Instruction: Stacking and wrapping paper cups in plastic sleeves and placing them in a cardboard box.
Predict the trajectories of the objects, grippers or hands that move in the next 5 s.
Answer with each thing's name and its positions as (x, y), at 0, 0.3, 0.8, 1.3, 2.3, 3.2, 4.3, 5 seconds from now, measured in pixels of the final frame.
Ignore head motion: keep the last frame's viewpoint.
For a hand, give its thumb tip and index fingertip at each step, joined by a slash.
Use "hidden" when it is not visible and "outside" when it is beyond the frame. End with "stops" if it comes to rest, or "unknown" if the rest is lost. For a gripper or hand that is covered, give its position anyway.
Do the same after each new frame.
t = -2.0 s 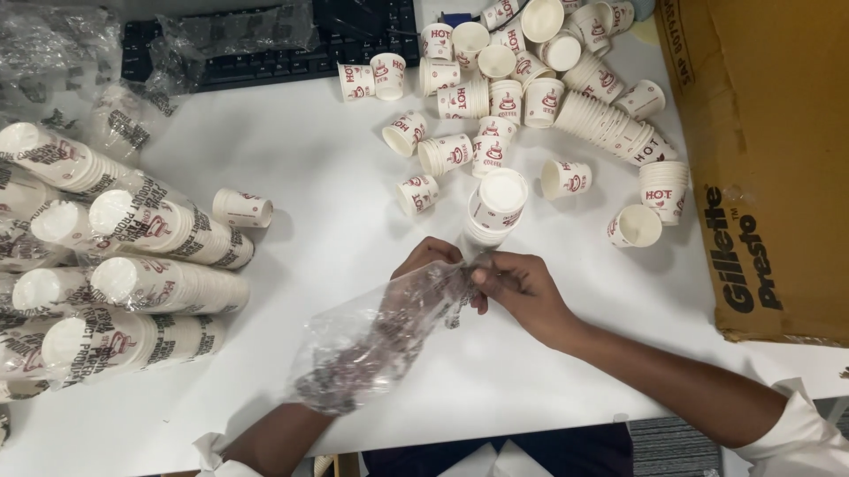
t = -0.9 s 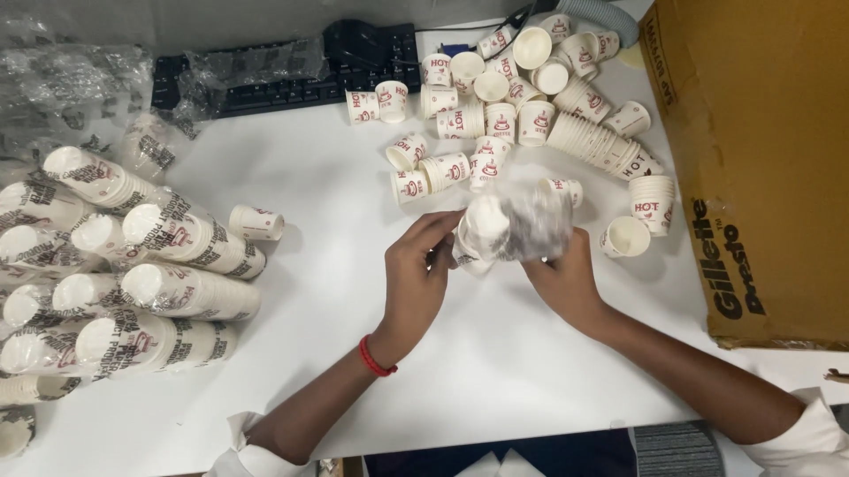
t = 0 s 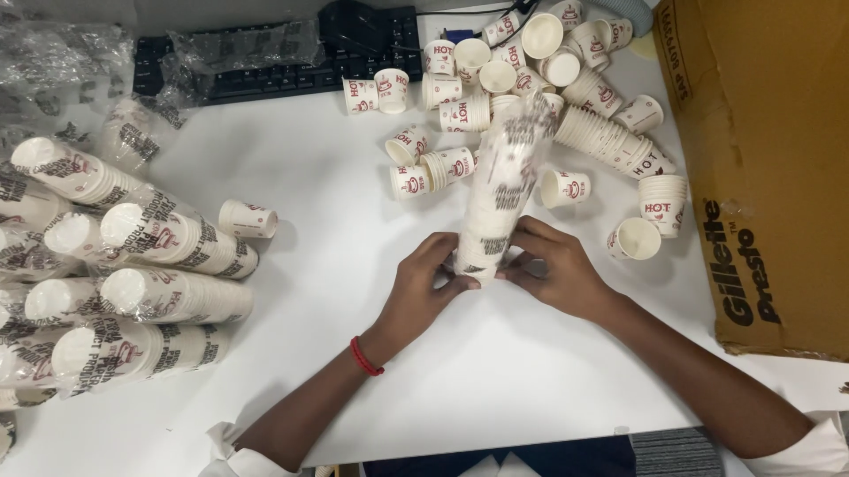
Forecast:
tall stack of paper cups: (495, 205) (478, 208) (485, 224) (520, 241) (502, 239) (508, 291) (493, 249) (249, 384)
clear printed plastic sleeve: (501, 192) (478, 194) (485, 220) (520, 241) (502, 238) (508, 286) (486, 254) (249, 384)
left hand: (478, 284)/(468, 247) (479, 286)/(468, 253) (473, 288)/(460, 290) (463, 280)/(450, 281) (442, 301)/(431, 274) (488, 321)/(490, 309) (478, 364)/(460, 333) (283, 395)/(215, 391)
right hand: (500, 278)/(495, 242) (501, 282)/(511, 263) (495, 276)/(538, 289) (483, 309)/(503, 310) (556, 254)/(550, 250) (522, 316)/(514, 302) (557, 226)/(550, 225) (439, 374)/(428, 374)

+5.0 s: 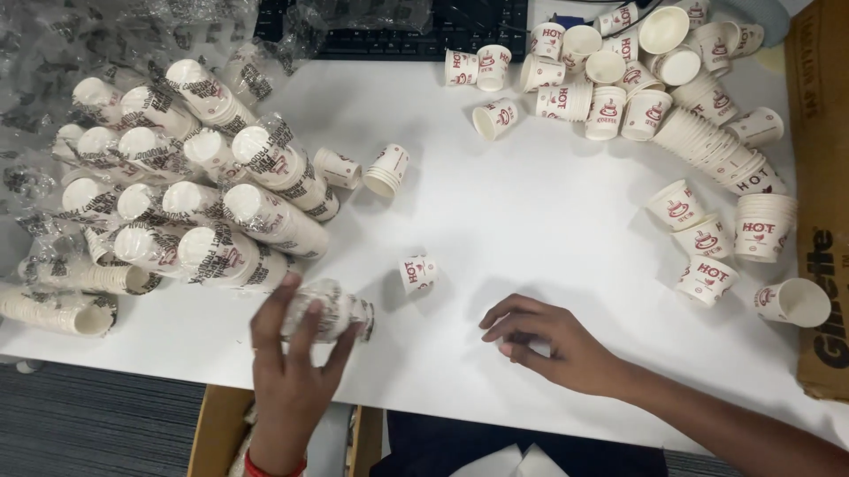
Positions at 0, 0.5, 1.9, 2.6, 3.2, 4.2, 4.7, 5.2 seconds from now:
tall stack of paper cups: (329, 313) (284, 260) stops
clear printed plastic sleeve: (329, 313) (284, 260) stops
long stack of paper cups: (710, 151) (710, 151) (717, 142) (650, 195) (608, 218) (643, 204) (576, 234) (579, 224)
white paper cup with red print: (418, 273) (418, 273) (592, 230) (566, 214) (567, 216) (570, 224) hidden hidden
short stack of paper cups: (564, 101) (564, 101) (564, 101) (564, 101) (564, 101) (564, 101) (564, 101) (576, 86)
left hand: (356, 330)/(313, 305) (412, 340)/(403, 308) (578, 265)/(587, 216) (568, 246)/(545, 170) (564, 253)/(567, 188) (565, 262)/(567, 185) (536, 266)/(571, 185) (560, 116)/(590, 66)
right hand: (501, 348)/(489, 345) (499, 349)/(485, 343) (733, 186)/(773, 145) (660, 222)/(703, 164) (598, 236)/(630, 188) (620, 233)/(638, 175) (572, 271)/(598, 203) (729, 166)/(713, 170)

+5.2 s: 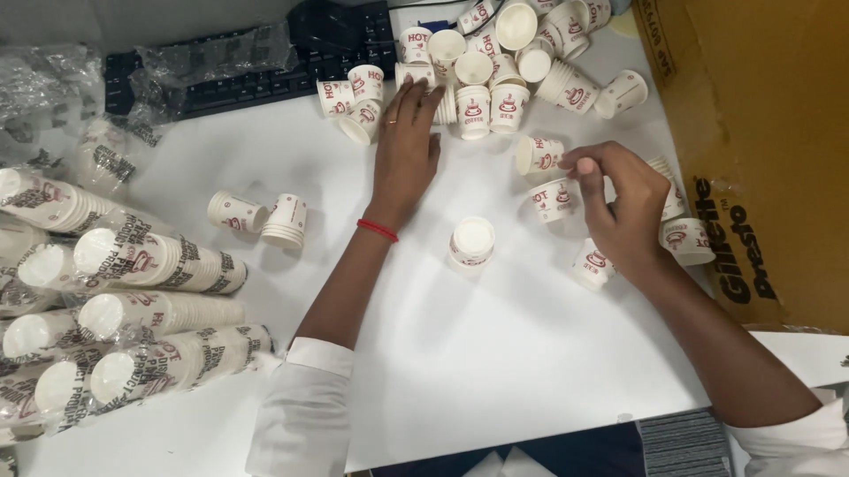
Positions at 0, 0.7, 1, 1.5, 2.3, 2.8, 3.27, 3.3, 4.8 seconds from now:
long stack of paper cups: (471, 245) (471, 245) (471, 245) (476, 240) (471, 251) (483, 240) (458, 259) stops
white paper cup with red print: (553, 200) (537, 195) (538, 197) (542, 196) (466, 238) hidden hidden hidden hidden
short stack of paper cups: (438, 106) (427, 122) (460, 197) (482, 230) hidden hidden hidden hidden hidden
left hand: (432, 137)/(440, 87) (434, 138)/(405, 84) (475, 247)/(486, 171) (489, 277)/(475, 197) (492, 284)/(470, 197) (495, 288)/(469, 192) (358, 172)/(327, 140) (350, 166)/(317, 132) (386, 316)/(384, 301)
right hand: (579, 159)/(570, 164) (528, 219)/(523, 179) (532, 218)/(525, 180) (529, 216)/(529, 168) (488, 272)/(462, 231) (547, 265)/(560, 199) (509, 262)/(507, 244) (507, 266)/(512, 255) (456, 341)/(434, 303)

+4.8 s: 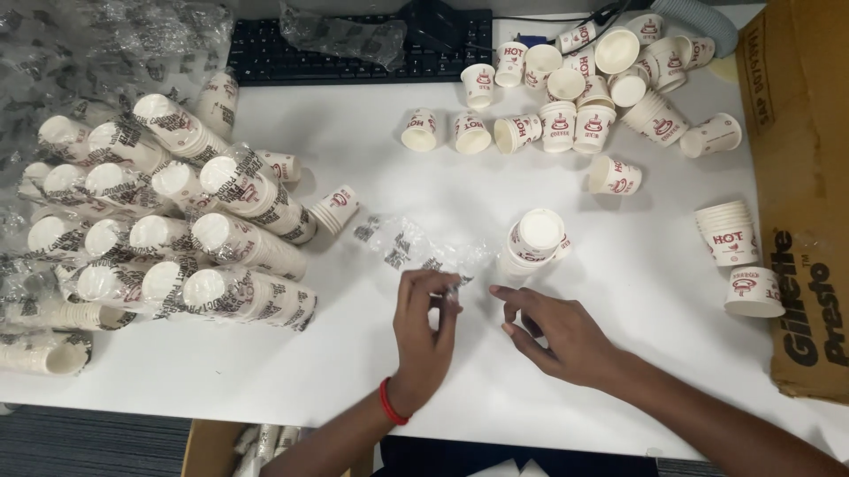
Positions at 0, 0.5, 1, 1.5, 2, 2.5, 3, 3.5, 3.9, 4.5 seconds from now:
clear printed plastic sleeve: (418, 248) (437, 303) (508, 389) (490, 391) (475, 388) (450, 388) (468, 399) (476, 379) (553, 321) (546, 252)
left hand: (448, 291)/(450, 276) (500, 356)/(514, 349) (485, 330)/(498, 319) (472, 313)/(474, 324) (476, 307)/(468, 285) (476, 330)/(477, 324) (479, 345)/(494, 324) (483, 327)/(498, 296) (528, 263)/(549, 195) (495, 271)/(518, 236)
right hand: (507, 330)/(494, 290) (520, 328)/(511, 319) (512, 343)/(508, 357) (523, 320)/(519, 339) (529, 318)/(525, 334) (532, 335)/(526, 326) (530, 343)/(518, 341) (544, 339)/(530, 328) (606, 239)/(595, 209) (545, 286)/(552, 254)

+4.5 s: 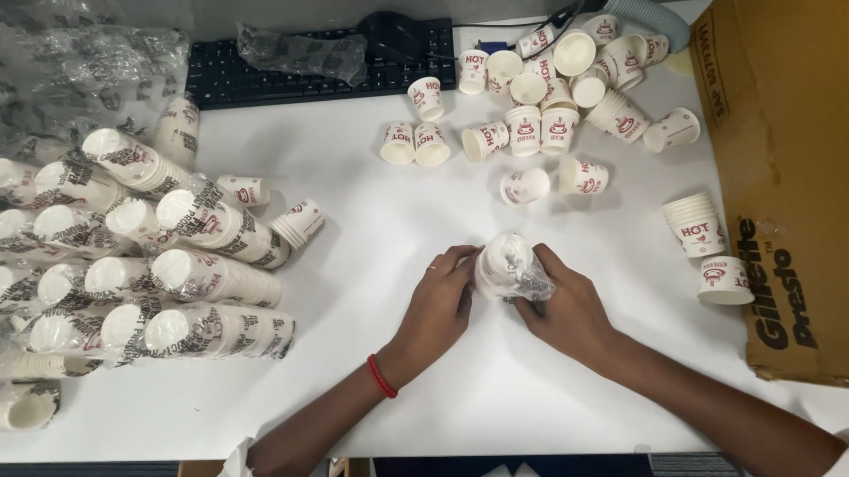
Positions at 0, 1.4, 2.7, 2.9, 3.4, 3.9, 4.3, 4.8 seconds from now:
long stack of paper cups: (504, 266) (507, 241) (540, 311) (534, 299) (549, 335) (543, 335) (544, 318) (461, 373)
clear printed plastic sleeve: (515, 268) (508, 233) (556, 317) (548, 306) (552, 330) (549, 337) (547, 320) (463, 375)
left hand: (466, 290)/(486, 255) (493, 299)/(477, 308) (519, 331)/(517, 316) (522, 342)/(523, 306) (547, 363)/(526, 350) (531, 357)/(527, 339) (528, 350)/(525, 353) (488, 394)/(464, 410)
right hand: (517, 301)/(520, 269) (518, 292)/(536, 297) (577, 340)/(566, 319) (552, 347)/(557, 320) (564, 340)/(567, 338) (544, 363)/(555, 350) (536, 360)/(547, 352) (520, 322)/(506, 336)

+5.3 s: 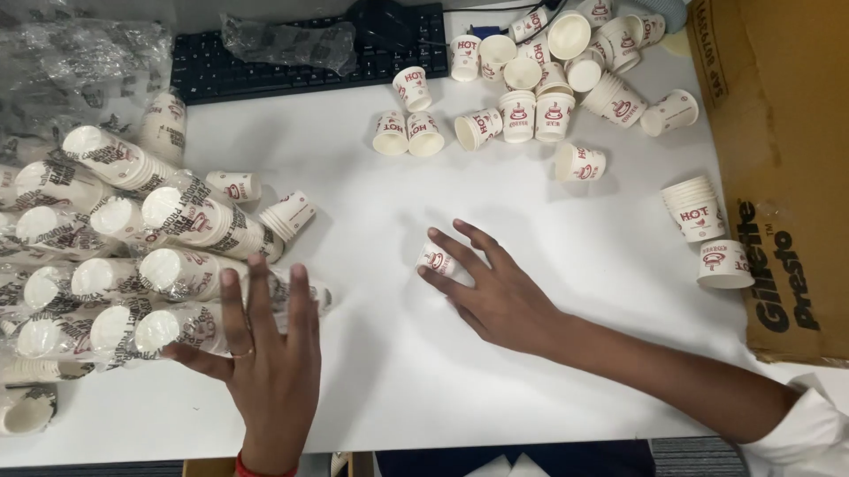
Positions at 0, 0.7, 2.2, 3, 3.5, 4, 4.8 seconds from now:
long stack of paper cups: (272, 294) (255, 255) stops
clear printed plastic sleeve: (272, 294) (255, 255) stops
short stack of paper cups: (287, 215) (275, 219) hidden (400, 209) (468, 225) (494, 246) (493, 247)
white paper cup with red print: (233, 186) (233, 186) (231, 183) (393, 200) (468, 216) hidden hidden
white paper cup with red print: (439, 260) (449, 260) (475, 240) (475, 240) hidden hidden hidden
white paper cup with red print: (580, 163) (580, 163) (580, 163) (548, 181) (542, 186) (498, 237) hidden
short stack of paper cups: (614, 101) (614, 101) (614, 101) (614, 101) (614, 101) (614, 101) (561, 146)
left hand: (322, 312)/(310, 275) (320, 228)/(316, 179) (318, 170)/(285, 143) (408, 233)/(402, 190) (493, 242)/(473, 200) (498, 275)/(489, 223) (511, 274)/(494, 220)
right hand: (456, 294)/(424, 267) (456, 283)/(431, 256) (486, 252)/(495, 213) (535, 195)/(552, 163) (528, 206)/(540, 169) (497, 268)/(473, 233) (560, 156)/(552, 122)

